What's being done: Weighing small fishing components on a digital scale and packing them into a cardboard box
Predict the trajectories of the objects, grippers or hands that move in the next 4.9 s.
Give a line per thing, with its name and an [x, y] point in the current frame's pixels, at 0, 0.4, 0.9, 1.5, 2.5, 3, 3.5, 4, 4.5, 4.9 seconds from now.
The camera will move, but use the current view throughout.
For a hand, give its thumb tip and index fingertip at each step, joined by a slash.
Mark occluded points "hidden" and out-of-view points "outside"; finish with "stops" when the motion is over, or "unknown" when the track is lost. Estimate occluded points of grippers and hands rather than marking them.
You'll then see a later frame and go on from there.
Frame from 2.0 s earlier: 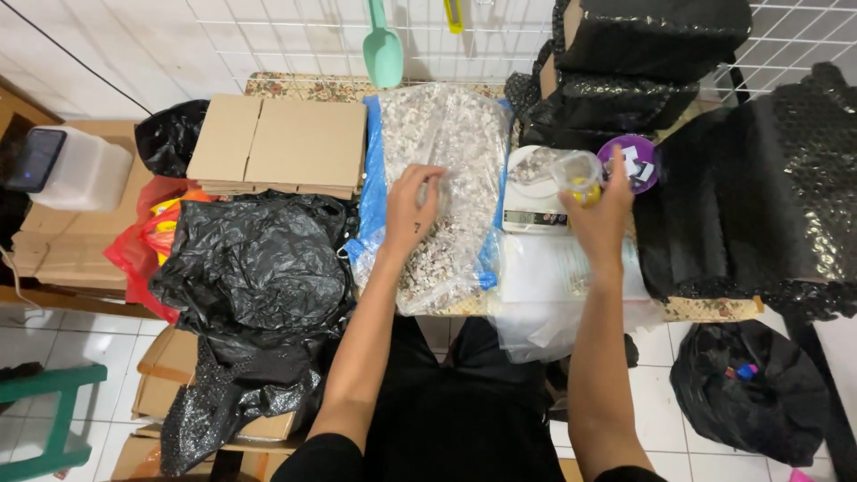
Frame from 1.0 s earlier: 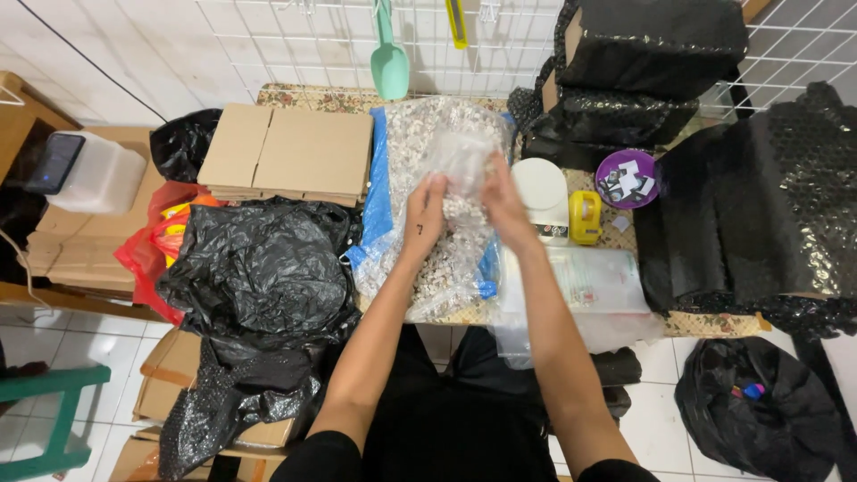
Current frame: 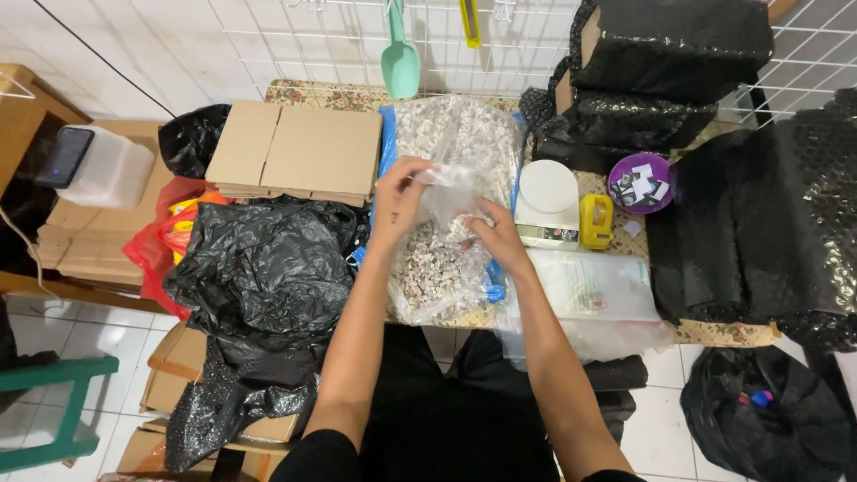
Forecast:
small clear plastic bag of fishing components: [451, 208] [452, 219] [447, 207] [459, 200] [479, 192] [462, 182] [469, 179] [474, 179] [472, 189] [470, 187]
left hand: [433, 168]/[437, 167] [436, 178]/[450, 156] [435, 139]/[432, 132] [429, 186]/[432, 177] [492, 211]/[481, 192] [466, 198]/[460, 181] [472, 198]/[462, 184] [469, 195]/[452, 185] [464, 195]/[461, 189] [462, 191]/[459, 169]
right hand: [457, 219]/[459, 201] [461, 223]/[456, 209] [465, 223]/[456, 217] [476, 216]/[468, 209] [497, 193]/[505, 185] [464, 199]/[477, 172] [473, 195]/[488, 169] [478, 199]/[494, 166] [491, 199]/[498, 186] [482, 194]/[492, 174]

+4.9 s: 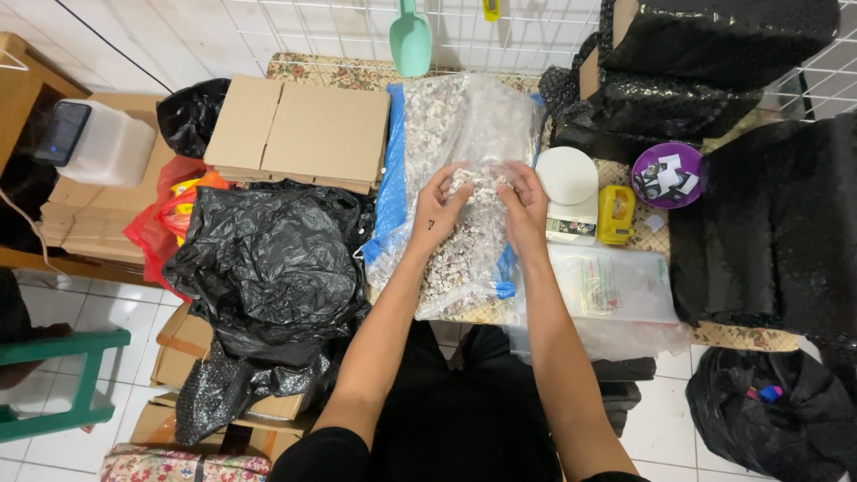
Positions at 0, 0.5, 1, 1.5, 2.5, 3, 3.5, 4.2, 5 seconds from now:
left hand: [473, 181]/[470, 157] [462, 188]/[465, 173] [466, 202]/[457, 160] [466, 191]/[470, 166] [485, 181]/[472, 175] [466, 184]/[467, 176] [461, 206]/[459, 159] [464, 177]/[468, 167] [450, 178]/[464, 174]
right hand: [495, 184]/[506, 162] [500, 180]/[494, 178] [495, 198]/[497, 169] [508, 178]/[509, 171] [510, 179]/[510, 166] [517, 183]/[520, 183] [493, 191]/[508, 159] [499, 184]/[508, 171] [493, 184]/[492, 171]

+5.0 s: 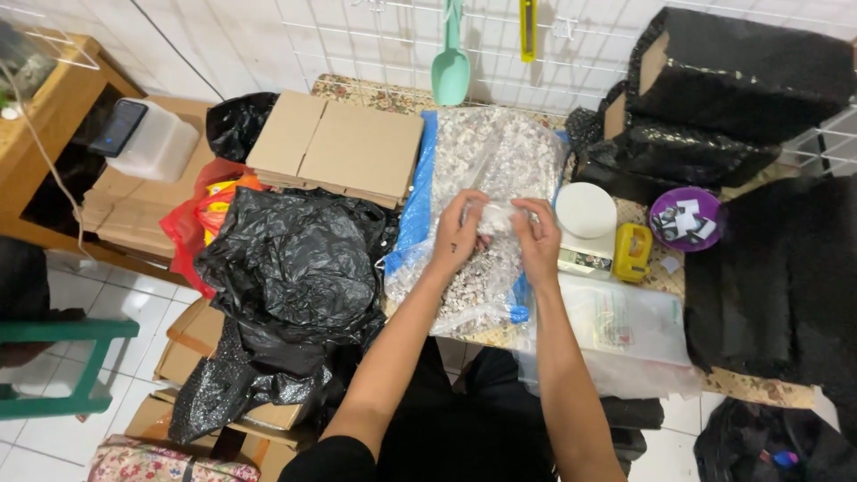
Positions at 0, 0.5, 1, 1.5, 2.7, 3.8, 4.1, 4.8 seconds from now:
small clear plastic bag of fishing components: [497, 216] [504, 214] [498, 215] [491, 221] [453, 232] hidden hidden hidden
small black plastic carrier bag: hidden hidden hidden hidden [317, 291] [434, 238] [464, 239] [455, 228]
left hand: [475, 202]/[488, 200] [483, 212]/[494, 201] [483, 219]/[486, 210] [471, 214]/[478, 211] [286, 291]/[292, 273] [385, 247]/[391, 230] [401, 260]/[393, 227] [381, 224]/[386, 208]
right hand: [515, 211]/[515, 199] [503, 214]/[515, 196] [503, 216]/[505, 201] [503, 214]/[506, 199] [318, 271]/[314, 269] [460, 227]/[468, 212] [506, 226]/[503, 220] [544, 243]/[547, 218]

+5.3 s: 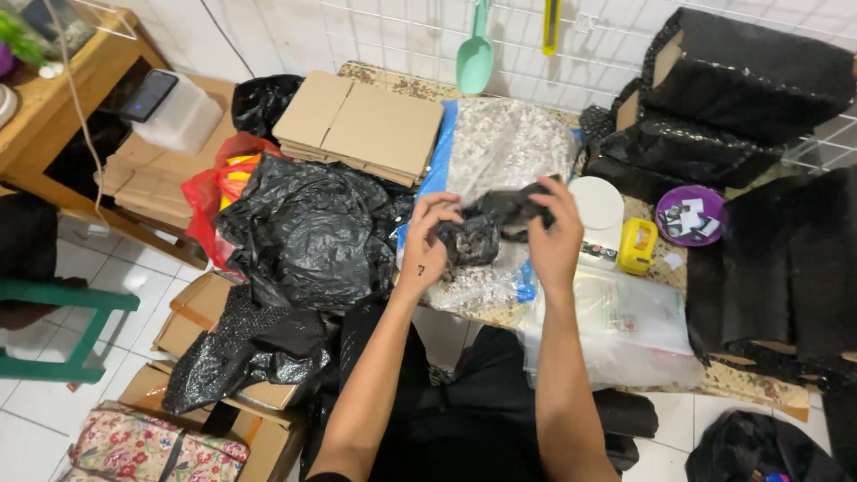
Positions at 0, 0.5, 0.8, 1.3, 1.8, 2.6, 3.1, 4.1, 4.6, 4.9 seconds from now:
small clear plastic bag of fishing components: hidden hidden hidden hidden hidden [507, 212] [500, 209] [482, 210] [478, 230] [460, 223]
small black plastic carrier bag: [489, 224] [464, 197] [467, 211] [502, 235] [495, 232] [440, 201] [434, 202] [462, 237] [475, 226] [480, 221]
left hand: [455, 221]/[461, 223] [449, 218]/[450, 200] [427, 208]/[420, 191] [480, 232]/[492, 221] [463, 219]/[480, 207] [406, 213]/[428, 187] [406, 202]/[410, 180] [456, 215]/[471, 187] [442, 215]/[459, 192] [441, 213]/[466, 191]
right hand: [536, 218]/[527, 199] [501, 225]/[478, 200] [499, 223]/[495, 202] [529, 213]/[527, 196] [518, 226]/[521, 210] [501, 213]/[506, 193] [496, 227]/[501, 182] [479, 207]/[482, 190] [486, 235]/[485, 227] [467, 218]/[462, 209]

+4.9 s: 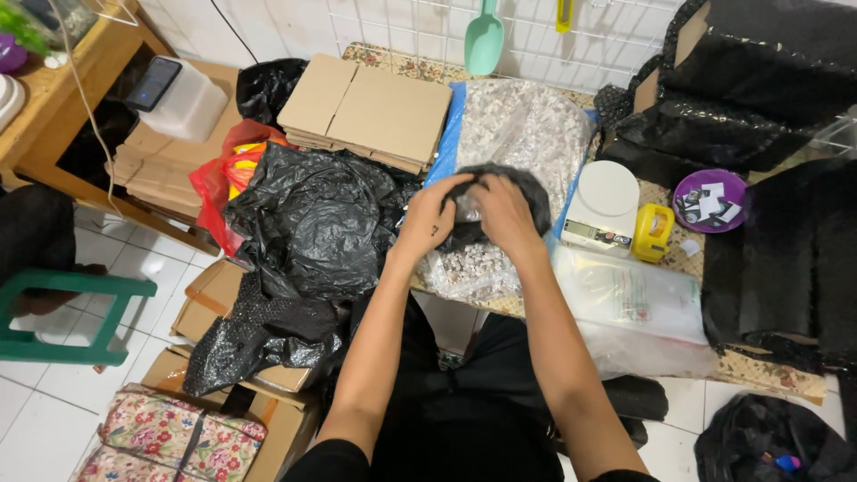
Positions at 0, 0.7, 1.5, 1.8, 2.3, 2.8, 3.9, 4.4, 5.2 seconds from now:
small black plastic carrier bag: [489, 208] [492, 210] [504, 193] [487, 178] [497, 160] [512, 167] [502, 148] [494, 147] [477, 151]
left hand: [449, 200]/[475, 177] [429, 194]/[434, 178] [454, 212]/[473, 189] [479, 195]/[463, 153] [461, 152]/[472, 152] [496, 178]/[485, 155] [468, 153]/[466, 144] [459, 151]/[457, 142] [454, 77]/[431, 101]
right hand: [476, 204]/[471, 195] [571, 197]/[578, 168] [515, 209]/[519, 182] [528, 168]/[535, 147] [533, 150]/[548, 147] [538, 180]/[546, 185] [514, 157]/[520, 156] [526, 162]/[527, 160] [505, 182]/[511, 156]

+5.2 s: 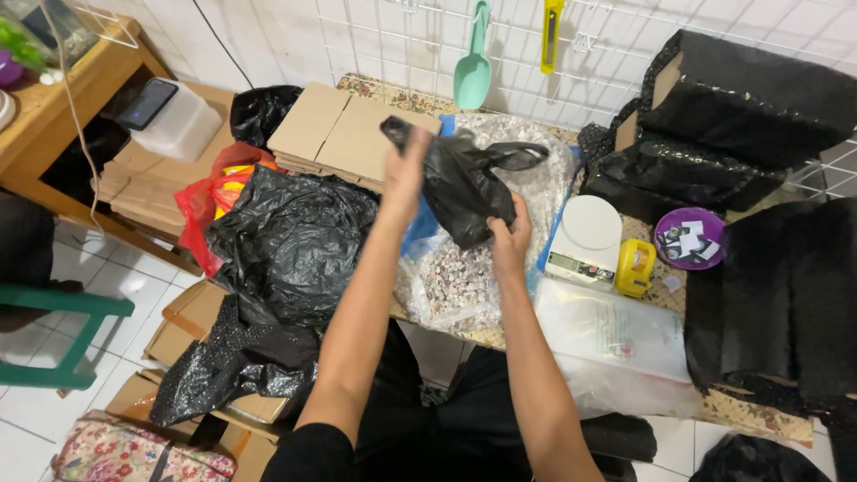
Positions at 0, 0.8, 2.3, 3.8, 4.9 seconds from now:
small black plastic carrier bag: [462, 187] [474, 203] [496, 171] [509, 176] [480, 185]
left hand: [440, 118]/[418, 138] [483, 148]/[474, 157] [472, 182]/[474, 184] [494, 196]/[490, 182] [435, 141]/[437, 123]
right hand: [490, 219]/[497, 193] [502, 224]/[502, 201] [493, 206]/[502, 194] [516, 200]/[516, 185] [513, 219]/[505, 217]

